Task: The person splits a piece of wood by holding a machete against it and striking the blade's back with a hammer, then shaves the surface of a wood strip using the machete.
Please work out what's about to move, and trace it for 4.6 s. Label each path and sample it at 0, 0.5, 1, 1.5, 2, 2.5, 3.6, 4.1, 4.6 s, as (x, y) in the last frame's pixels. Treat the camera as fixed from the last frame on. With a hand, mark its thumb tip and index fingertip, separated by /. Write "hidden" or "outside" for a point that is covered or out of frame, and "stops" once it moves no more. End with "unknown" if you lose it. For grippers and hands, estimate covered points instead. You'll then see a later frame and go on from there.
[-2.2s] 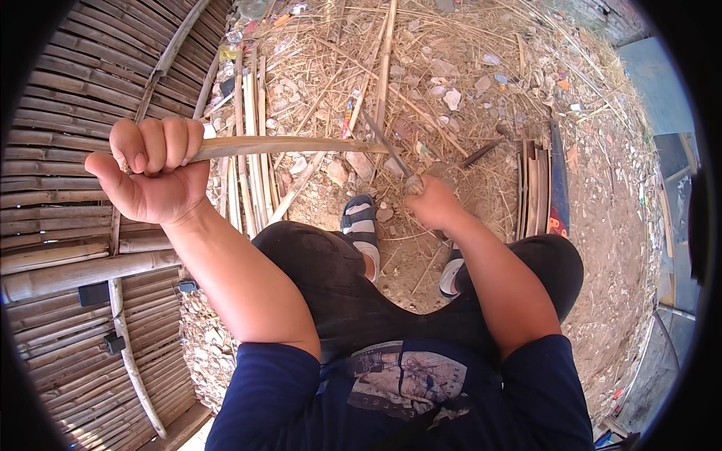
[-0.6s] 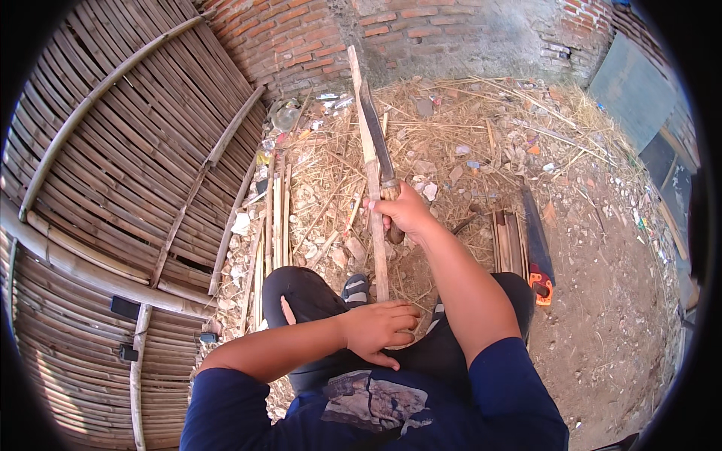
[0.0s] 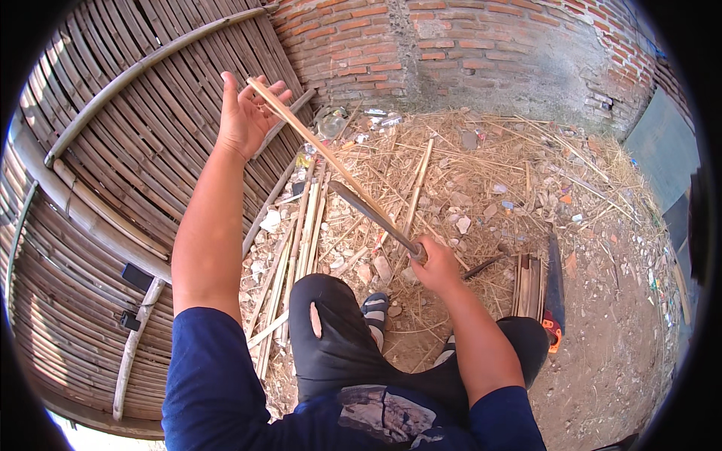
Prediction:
machete with wooden handle: (381, 221) (387, 238) (414, 250) (371, 208) (403, 237) (376, 242) (405, 240) (401, 252) (393, 262)
long pale bamboo strip: (333, 161) (334, 204) (333, 210) (329, 212) (332, 208) (339, 226) (341, 223) (341, 215) (351, 220)
left hand: (226, 75)/(264, 82) (209, 147)/(240, 149) (235, 172)/(255, 179) (246, 181)/(243, 179) (256, 179)/(255, 168) (256, 179)/(260, 165) (274, 174)/(276, 160) (265, 154)/(291, 149) (268, 165)/(291, 166)
right hand: (411, 260)/(416, 244) (419, 265)/(426, 250) (441, 277)/(451, 264) (390, 255)/(403, 245) (405, 271)/(418, 265) (385, 280)/(396, 271) (400, 289)/(413, 280) (402, 293)/(414, 289) (396, 297)/(408, 289)

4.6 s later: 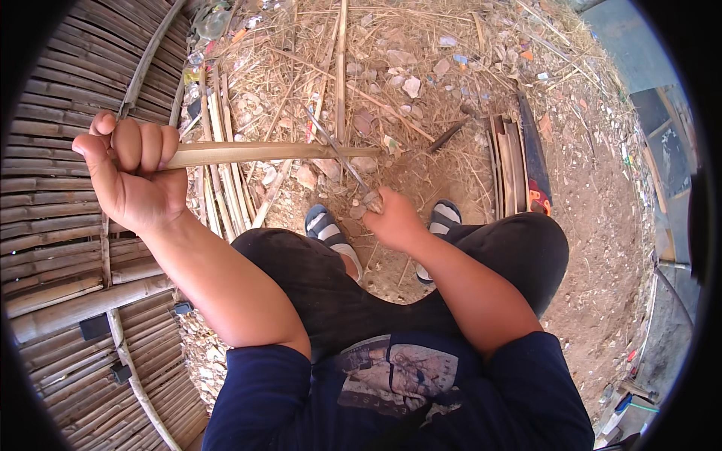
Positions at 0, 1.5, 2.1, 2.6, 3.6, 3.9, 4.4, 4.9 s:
machete with wooden handle: (344, 163) (342, 150) (335, 92) (383, 6) (374, 11) (304, 69) (295, 139) (309, 140)
long pale bamboo strip: (259, 151) (238, 152) (176, 184) outside (321, 47) (288, 95) (301, 87) (314, 99)
left hand: (73, 151)/(106, 122) (106, 149)/(108, 130) (64, 186)/(54, 151) (178, 113)/(192, 79) (234, 210)/(221, 237) (227, 272)/(215, 293) (239, 282)/(228, 300) (240, 294)/(231, 309)
right hand: (364, 212)/(375, 194) (342, 208)/(347, 198) (332, 182)/(335, 159) (344, 104)/(355, 85) (458, 95)/(468, 81) (384, 132)/(412, 110) (381, 168)/(408, 138) (407, 150)/(415, 127)

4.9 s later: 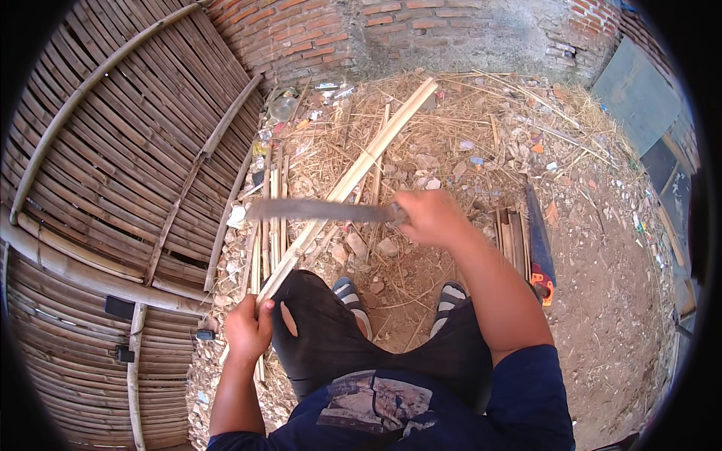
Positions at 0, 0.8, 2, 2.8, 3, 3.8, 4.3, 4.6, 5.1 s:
machete with wooden handle: (336, 211) (327, 220) (323, 243) (347, 175) (342, 182) (373, 145) (378, 145) (319, 252) (320, 233)
long pale bamboo strip: (344, 187) (335, 190) (349, 182) (345, 184) (348, 188) (349, 203) (345, 209) (349, 213) (345, 200)
left hand: (270, 302)/(258, 313) (285, 302)/(280, 315) (305, 291)/(291, 298) (307, 294)/(292, 301) (305, 294)/(292, 301) (290, 307)/(275, 309) (278, 320)/(265, 318) (280, 322)/(267, 322) (286, 320)/(277, 321)
right hand: (397, 224)/(403, 209) (396, 232)/(395, 218) (391, 245)/(387, 227) (400, 216)/(404, 203) (398, 218)/(403, 206) (411, 202)/(415, 188) (421, 197)/(426, 186) (388, 236)/(387, 225) (390, 234)/(390, 222)

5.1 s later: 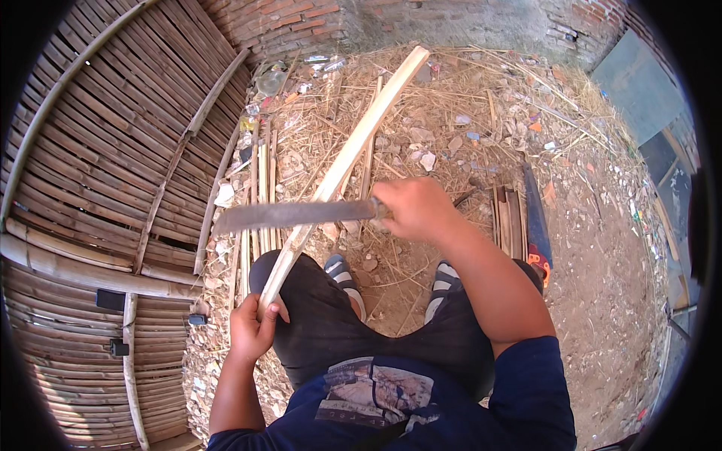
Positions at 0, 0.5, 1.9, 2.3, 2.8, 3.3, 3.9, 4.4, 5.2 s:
machete with wooden handle: (310, 212) (320, 186) (455, 114) (465, 114) (469, 137) (466, 140) (460, 140) (443, 141) (376, 138)
long pale bamboo strip: (336, 175) (344, 179) (215, 245) (241, 339) (233, 337) (172, 322) (180, 297) stops
split bamboo strip: hidden hidden (272, 276) (272, 276) (272, 276) (272, 276) (275, 275) (291, 279) (184, 220)
left hand: (276, 306)/(266, 307) (285, 305)/(283, 313) (229, 337)/(222, 342) (279, 405)/(275, 410) (281, 401)/(278, 406) (226, 333)/(210, 332) (265, 314)/(255, 308) (270, 319)/(264, 316) (193, 238)/(206, 244)
right hand: (386, 212)/(386, 200) (389, 208)/(391, 196) (443, 151)/(452, 155) (460, 152)/(474, 159) (469, 169)/(480, 176) (469, 170)/(480, 180) (461, 171)/(475, 180) (445, 175)/(458, 181) (386, 184)/(399, 178)

